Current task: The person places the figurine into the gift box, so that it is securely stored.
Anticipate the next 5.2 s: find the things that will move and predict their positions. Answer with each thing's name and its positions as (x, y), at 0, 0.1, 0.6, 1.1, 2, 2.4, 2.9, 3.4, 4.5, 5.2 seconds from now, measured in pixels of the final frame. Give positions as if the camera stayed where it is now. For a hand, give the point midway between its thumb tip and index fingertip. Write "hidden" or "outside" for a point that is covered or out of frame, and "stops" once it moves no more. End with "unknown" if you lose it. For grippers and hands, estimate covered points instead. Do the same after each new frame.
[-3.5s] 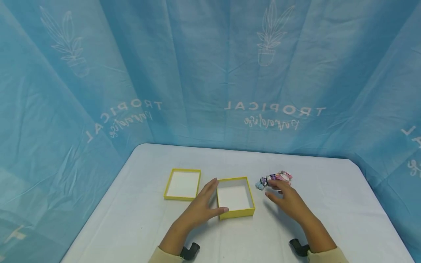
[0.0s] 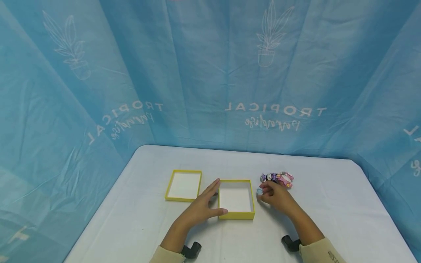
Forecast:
yellow gift box base: (236, 199) hidden hidden hidden hidden (241, 201) (242, 201) (244, 201) (248, 203) (248, 203)
small light blue figurine: (260, 191) (259, 192) (258, 193) (257, 194) (259, 191) (257, 190) (257, 190) (252, 191) (244, 192) (239, 193)
right hand: (253, 192) (252, 193) (250, 194) (249, 194) (251, 192) (249, 191) (249, 191) (244, 190) (237, 192) (233, 193)

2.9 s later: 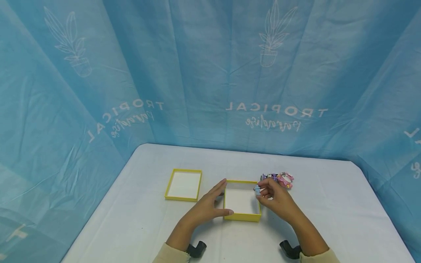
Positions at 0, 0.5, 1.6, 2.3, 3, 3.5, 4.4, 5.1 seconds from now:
small light blue figurine: (257, 190) (253, 191) (245, 192) (240, 193) (239, 196) stops
right hand: (250, 191) (244, 190) (237, 192) (233, 193) (231, 195) (231, 196) (231, 198) (231, 193)

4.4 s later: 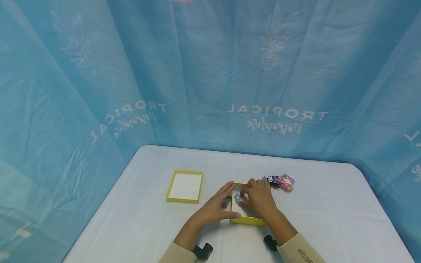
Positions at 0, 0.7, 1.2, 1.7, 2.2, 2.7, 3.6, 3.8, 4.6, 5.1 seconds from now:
right hand: (232, 199) (232, 195) (234, 188) (242, 180) (253, 174) (259, 171) (263, 174) (264, 174) (265, 179) (265, 181)

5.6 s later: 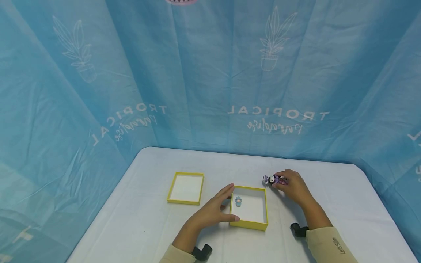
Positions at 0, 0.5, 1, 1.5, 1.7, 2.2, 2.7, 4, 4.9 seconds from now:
black and purple Kuromi figurine: (272, 180) (273, 179) (275, 178) (275, 176) (274, 176) (272, 177) (271, 177) (267, 183) (264, 187)
right hand: (266, 179) (267, 178) (268, 178) (268, 177) (267, 177) (265, 176) (265, 175) (261, 178) (253, 186)

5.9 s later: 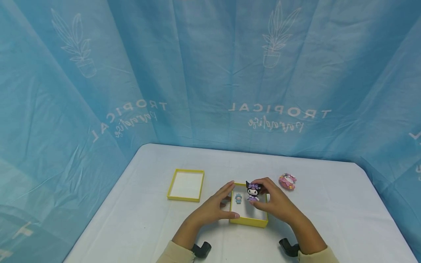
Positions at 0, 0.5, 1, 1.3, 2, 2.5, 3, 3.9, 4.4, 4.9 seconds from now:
black and purple Kuromi figurine: (253, 191) (248, 196) (245, 200) (243, 204) (241, 207) stops
right hand: (243, 192) (239, 195) (236, 200) (234, 203) (233, 207) (233, 208) (233, 208) (232, 208) (231, 202) (235, 195)

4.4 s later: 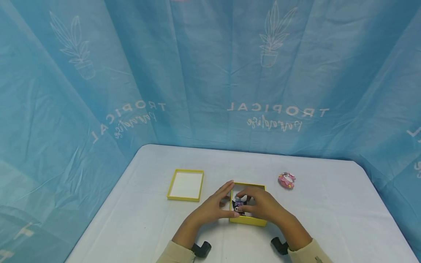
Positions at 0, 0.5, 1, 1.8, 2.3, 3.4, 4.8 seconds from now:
right hand: (231, 202) (234, 194) (242, 187) (261, 178) (272, 174) (280, 176) (281, 178)

